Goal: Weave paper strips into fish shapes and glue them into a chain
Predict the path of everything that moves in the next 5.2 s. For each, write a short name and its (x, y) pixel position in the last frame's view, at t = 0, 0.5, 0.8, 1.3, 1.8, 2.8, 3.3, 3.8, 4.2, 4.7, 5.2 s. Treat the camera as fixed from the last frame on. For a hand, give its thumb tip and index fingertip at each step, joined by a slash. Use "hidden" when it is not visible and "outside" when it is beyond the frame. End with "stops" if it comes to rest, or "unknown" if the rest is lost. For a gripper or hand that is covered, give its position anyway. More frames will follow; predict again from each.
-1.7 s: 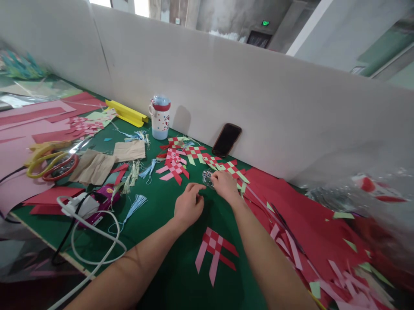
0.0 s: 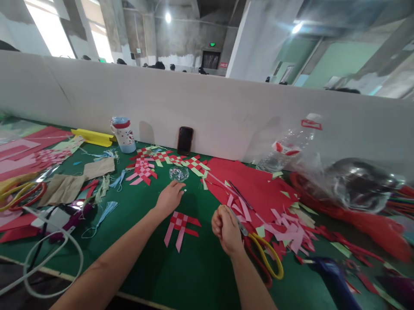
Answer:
small googly eye: (185, 190) (188, 192) (189, 194) (201, 217) (206, 218) (193, 207) (187, 202) (192, 208) (195, 208) (195, 207) (185, 202)
left hand: (180, 191)/(185, 186) (190, 190)/(187, 185) (192, 190)/(189, 197) (203, 209)/(199, 216) (204, 214)/(205, 219) (185, 196)/(186, 204) (188, 198)/(187, 205) (191, 201)/(192, 210) (196, 204)/(194, 212) (196, 203)/(192, 212) (176, 189)/(173, 205)
right hand: (219, 205)/(220, 220) (226, 206)/(226, 220) (227, 208)/(228, 222) (208, 215)/(207, 215) (203, 216)/(201, 219) (360, 304)/outside unknown

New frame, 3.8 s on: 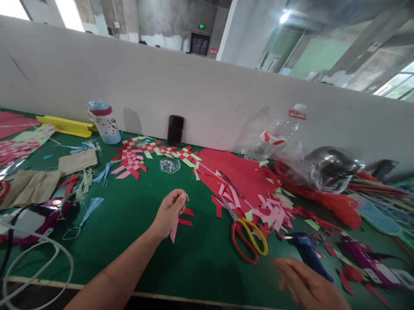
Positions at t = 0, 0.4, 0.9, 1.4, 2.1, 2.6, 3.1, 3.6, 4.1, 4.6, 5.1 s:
small googly eye: (187, 198) (190, 198) (190, 198) (179, 193) (165, 188) hidden hidden hidden hidden hidden hidden
left hand: (186, 191)/(186, 200) (191, 194)/(189, 202) (191, 193)/(187, 202) (169, 180)/(167, 196) (172, 189)/(172, 184) (162, 176)/(163, 172) (156, 179)/(158, 169) stops

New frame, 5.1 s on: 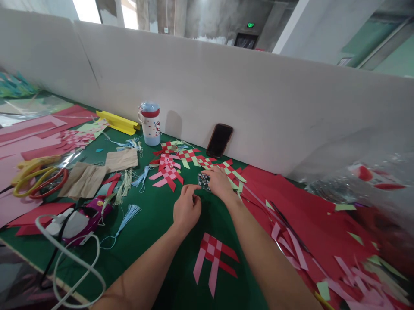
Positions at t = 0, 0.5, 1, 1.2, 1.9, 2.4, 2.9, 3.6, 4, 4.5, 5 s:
small googly eye: hidden hidden hidden hidden hidden hidden hidden hidden (215, 205) (280, 276) (270, 296)
left hand: (196, 197)/(201, 189) (196, 198)/(201, 189) (196, 198)/(201, 189) (196, 197)/(200, 189) (195, 197)/(201, 190) (196, 197)/(201, 190) (196, 198)/(201, 189) (199, 192)/(200, 187) (210, 202)/(213, 203) (218, 218)/(224, 213) (272, 294)/(262, 299)
right hand: (212, 178)/(202, 173) (211, 177)/(202, 176) (218, 177)/(214, 175) (214, 177)/(212, 177) (214, 183)/(211, 183) (210, 182)/(213, 182) (200, 178)/(203, 177) (209, 174)/(210, 181) (217, 202)/(216, 207) (287, 277)/(276, 276) (281, 303)/(270, 297)

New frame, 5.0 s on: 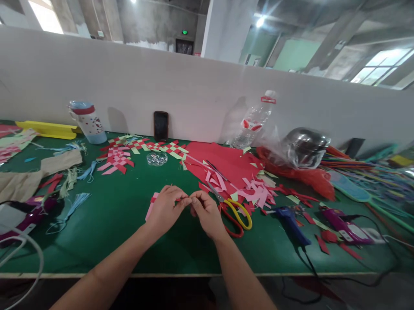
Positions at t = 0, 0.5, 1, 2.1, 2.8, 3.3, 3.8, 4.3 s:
blue hot glue gun: (291, 225) (291, 225) (291, 225) (289, 221) (274, 232) (258, 244) (249, 248) (249, 251)
small googly eye: (190, 199) (183, 204) (187, 211) hidden (208, 233) (207, 226) stops
left hand: (190, 197)/(187, 204) (182, 203)/(182, 213) (186, 214)/(189, 216) (210, 235)/(208, 236) (213, 229)/(212, 232) (210, 222)/(209, 224) (211, 224)/(210, 222) (211, 226)/(212, 224)
right hand: (192, 197)/(191, 201) (185, 205)/(183, 204) (188, 202)/(186, 204) (288, 225)/(294, 218) unknown

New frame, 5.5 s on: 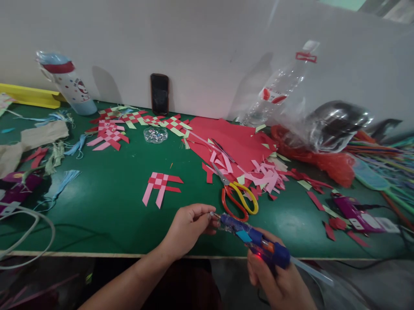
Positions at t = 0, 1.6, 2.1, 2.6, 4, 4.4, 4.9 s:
blue hot glue gun: (255, 241) (259, 245) (337, 235) (310, 205) (299, 205) stops
small googly eye: (212, 214) (211, 214) (212, 215) (208, 215) (176, 226) (179, 211) (152, 171)
left hand: (215, 213)/(217, 210) (217, 214)/(216, 211) (215, 214)/(216, 212) (210, 213)/(212, 211) (179, 226)/(181, 201) (172, 220)/(176, 197) (148, 215)/(155, 200)
right hand: (252, 248)/(248, 233) (257, 252)/(252, 237) (321, 244)/(305, 240) (305, 203)/(311, 193) (179, 226)/(176, 226) (182, 211)/(181, 209) (154, 171)/(154, 171)

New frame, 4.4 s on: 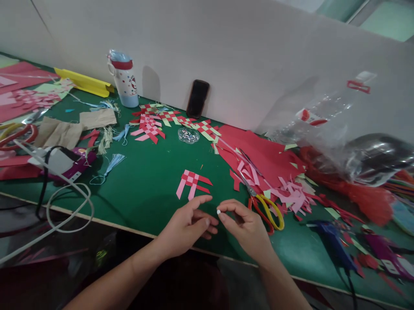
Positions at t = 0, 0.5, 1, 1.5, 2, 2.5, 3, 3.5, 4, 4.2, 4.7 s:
red and pink woven paper fish: (191, 180) (191, 180) (191, 180) (191, 180) (191, 180) (191, 180) (191, 180) (192, 179) (196, 178) (195, 179) (198, 173)
small googly eye: (219, 212) (189, 169) hidden hidden hidden (185, 171) hidden hidden hidden hidden (195, 166)
left hand: (212, 219)/(211, 198) (184, 209)/(191, 197) (182, 205)/(188, 196) (181, 203)/(186, 195) (181, 203)/(186, 196) (180, 204)/(187, 196) (184, 176)/(190, 168) (186, 173)/(189, 171) (192, 173)/(192, 167) (191, 169)/(193, 164) (183, 148)/(182, 144)
right hand: (221, 212)/(218, 211) (190, 170)/(189, 170) (186, 170)/(186, 171) (186, 170)/(186, 170) (194, 176)/(184, 172) (195, 171)/(185, 168) (214, 168)/(207, 164) (214, 169)/(207, 165) (206, 174)/(201, 171) (205, 173)/(201, 170) (207, 171)/(205, 173)

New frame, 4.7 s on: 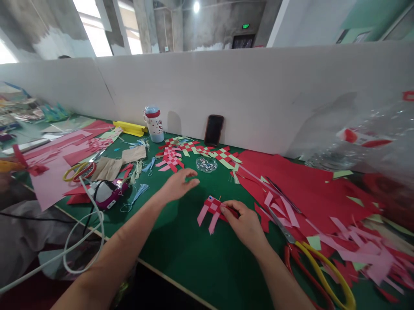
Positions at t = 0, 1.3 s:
left hand: (197, 180)/(197, 175) (170, 150)/(166, 147)

